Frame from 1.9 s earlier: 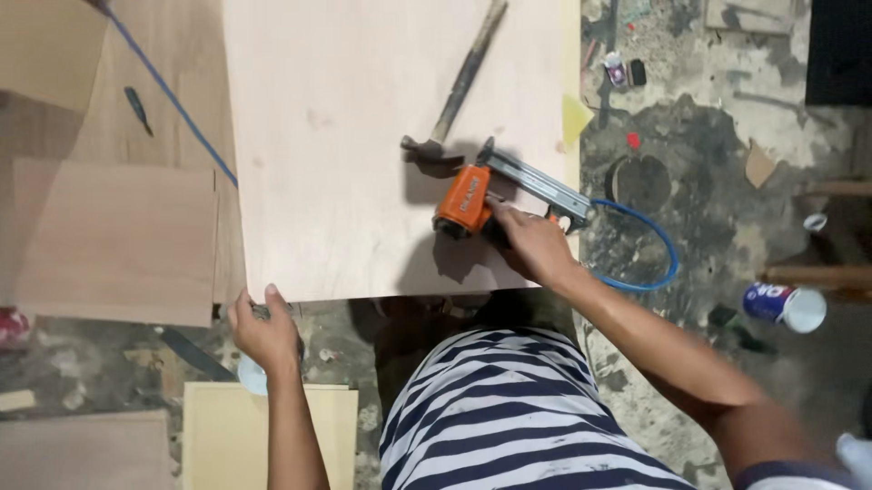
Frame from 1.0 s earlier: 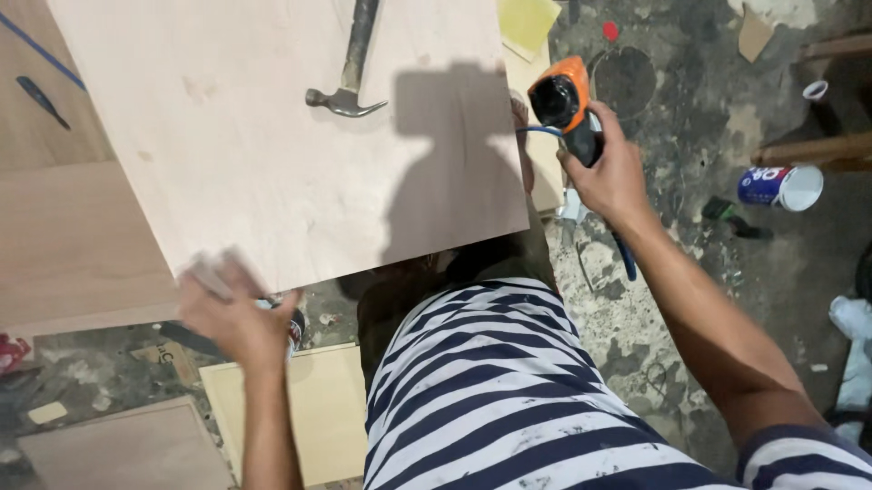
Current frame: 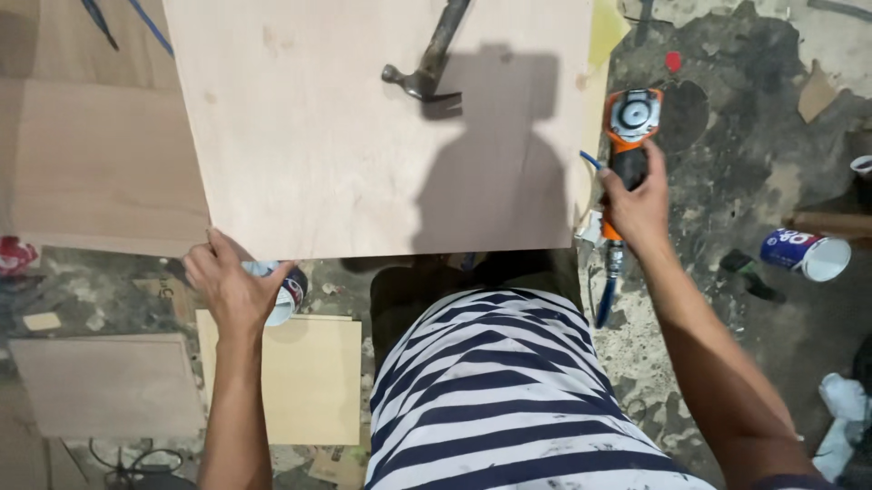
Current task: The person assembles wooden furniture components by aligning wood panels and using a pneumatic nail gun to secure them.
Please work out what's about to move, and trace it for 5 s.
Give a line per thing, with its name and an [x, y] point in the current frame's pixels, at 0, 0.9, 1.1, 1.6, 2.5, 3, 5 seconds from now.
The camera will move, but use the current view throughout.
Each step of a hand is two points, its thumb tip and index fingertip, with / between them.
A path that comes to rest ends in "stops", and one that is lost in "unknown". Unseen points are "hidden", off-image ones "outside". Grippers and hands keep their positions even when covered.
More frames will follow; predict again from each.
orange pneumatic nail gun: [629, 142] [652, 142] [659, 151] [525, 165] [427, 201] stops
claw hammer: [439, 44] [439, 44] [439, 44] [439, 44] [273, 47] [63, 231] [132, 124]
left hand: [291, 265]/[214, 228] [318, 254]/[238, 212] [441, 267]/[415, 212] [280, 235]/[203, 244] [253, 243]/[217, 250] [250, 248]/[223, 247] [264, 235]/[237, 233]
right hand: [608, 171]/[640, 137] [628, 180]/[663, 135] [634, 194]/[667, 150] [540, 223]/[537, 181] [298, 47]/[287, 29] [94, 221]/[93, 207] [173, 70]/[181, 59]

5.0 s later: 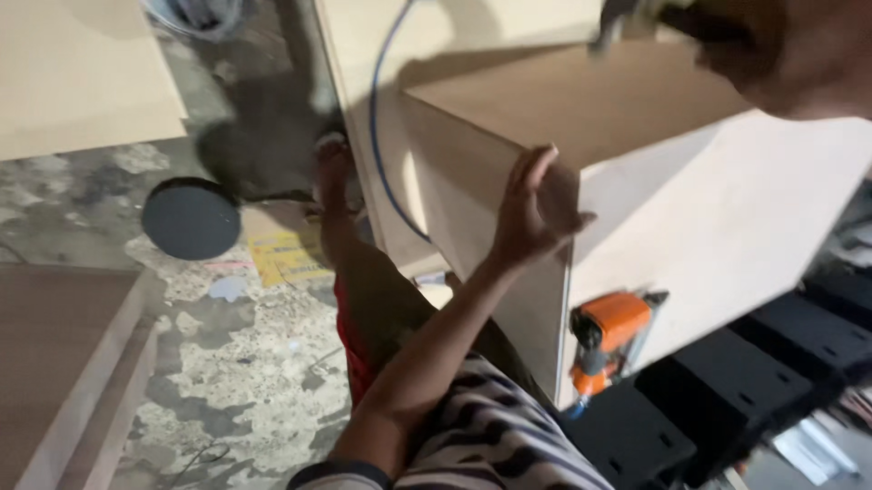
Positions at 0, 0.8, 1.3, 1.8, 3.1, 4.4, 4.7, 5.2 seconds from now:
orange pneumatic nail gun: [610, 338] [610, 338] [611, 355] outside outside [570, 448] [555, 435] [558, 435]
claw hammer: [674, 16] [706, 264] [694, 270] stops
left hand: [590, 218]/[553, 152] [597, 212]/[573, 166] [592, 221]/[625, 190] [545, 411]/[555, 406] [552, 434]/[570, 420] [565, 378]/[588, 370] [564, 375]/[586, 368] [574, 377]/[593, 373]
right hand: [784, 177]/[762, 152] [686, 294]/[709, 271] [573, 374]/[611, 353] outside outside [537, 475]/[544, 462] [526, 467]/[531, 448] [523, 474]/[527, 458]

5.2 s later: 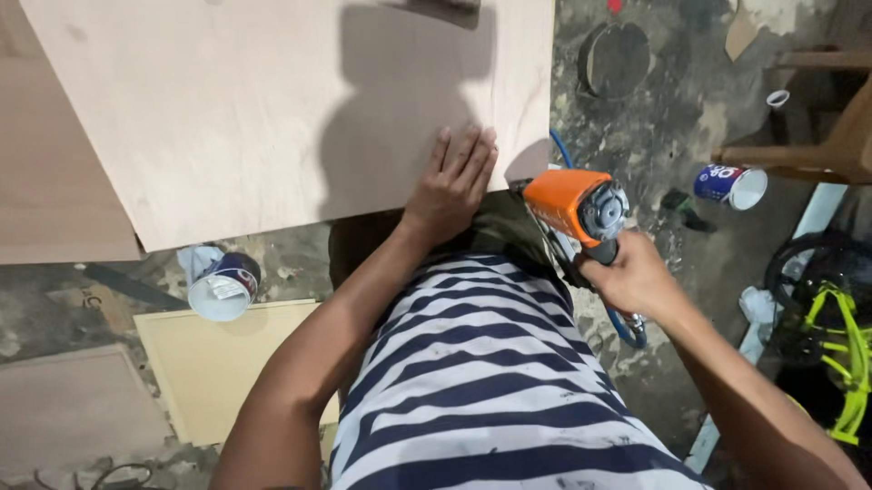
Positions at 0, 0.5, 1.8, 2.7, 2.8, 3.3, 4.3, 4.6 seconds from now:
orange pneumatic nail gun: [572, 215] [571, 226] [637, 212] [644, 222] [645, 223] [590, 210] [435, 210] [231, 229]
left hand: [490, 185]/[497, 155] [479, 184]/[498, 159] [490, 180]/[497, 169] [528, 177]/[518, 182] [506, 186]/[501, 186] [329, 220]/[322, 218] [29, 276]/[26, 291] [194, 324]/[170, 312]
right hand: [589, 276]/[581, 260] [575, 273]/[577, 270] [624, 265]/[621, 267] [629, 274]/[625, 272] [631, 275]/[626, 272] [594, 263]/[590, 260] [477, 258]/[509, 259] [306, 258]/[314, 249]

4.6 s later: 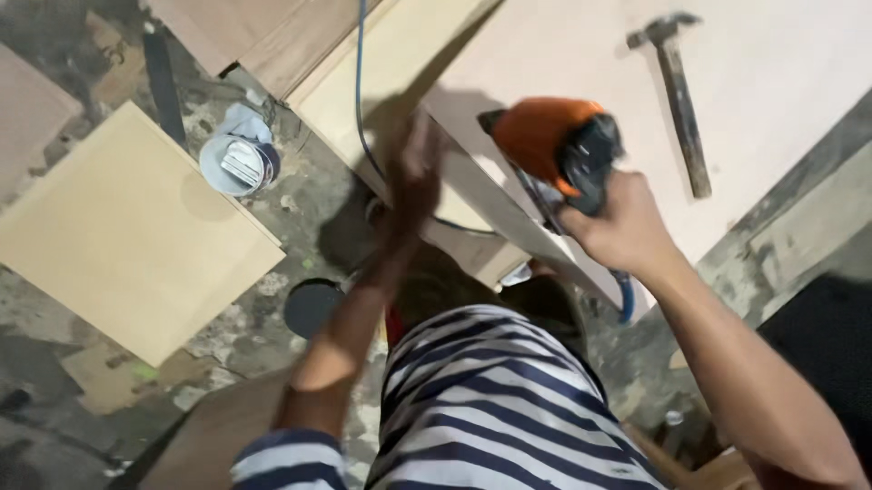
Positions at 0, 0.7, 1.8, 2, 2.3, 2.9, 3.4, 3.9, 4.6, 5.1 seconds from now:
orange pneumatic nail gun: [556, 152] [499, 101] [517, 125] [524, 146] [538, 159] [568, 196] [590, 213] [602, 227] [625, 259] [633, 267]
left hand: [411, 165]/[418, 143] [478, 126]/[436, 109] [491, 149]/[456, 129] [499, 164]/[466, 144] [511, 178]/[481, 163] [540, 212]/[505, 185] [558, 226]/[521, 203] [572, 245]/[539, 222] [590, 272]/[560, 247] [599, 280]/[567, 251]
right hand: [569, 213]/[591, 215] [515, 157]/[514, 164] [535, 184]/[532, 194] [543, 198]/[542, 205] [556, 212]/[555, 210] [586, 245]/[587, 247] [602, 259]/[606, 264] [618, 281]/[621, 282] [634, 303]/[638, 304] [646, 315]/[644, 312]

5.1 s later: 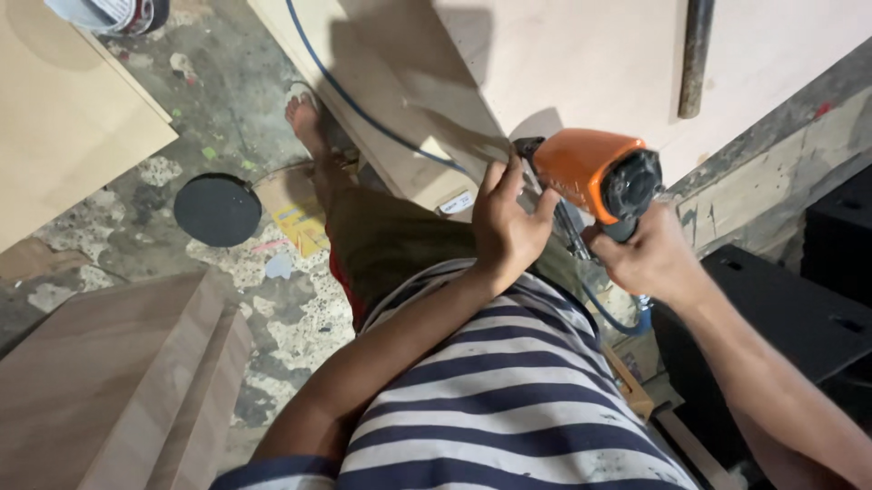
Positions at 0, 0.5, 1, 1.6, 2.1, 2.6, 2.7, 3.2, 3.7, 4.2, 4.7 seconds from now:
orange pneumatic nail gun: [594, 182] [593, 211] [595, 229] [613, 248] [622, 261] [626, 272] [626, 278] [627, 300] [621, 303] [618, 310] [657, 319]
left hand: [550, 195]/[519, 152] [550, 208]/[530, 170] [559, 218]/[534, 178] [569, 238]/[543, 201] [579, 258]/[549, 215] [578, 271]/[554, 228] [581, 276]/[556, 230] [595, 303]/[561, 248] [595, 298]/[558, 247] [598, 305]/[560, 257] outside
right hand: [597, 244]/[596, 240] [594, 261]/[605, 265] [597, 278]/[616, 290] [620, 294]/[628, 299] [627, 309]/[625, 284] [617, 317]/[636, 318] [616, 314]/[637, 319] [611, 337]/[624, 329] [615, 343]/[618, 322] [620, 343]/[622, 316] [630, 339]/[626, 359]

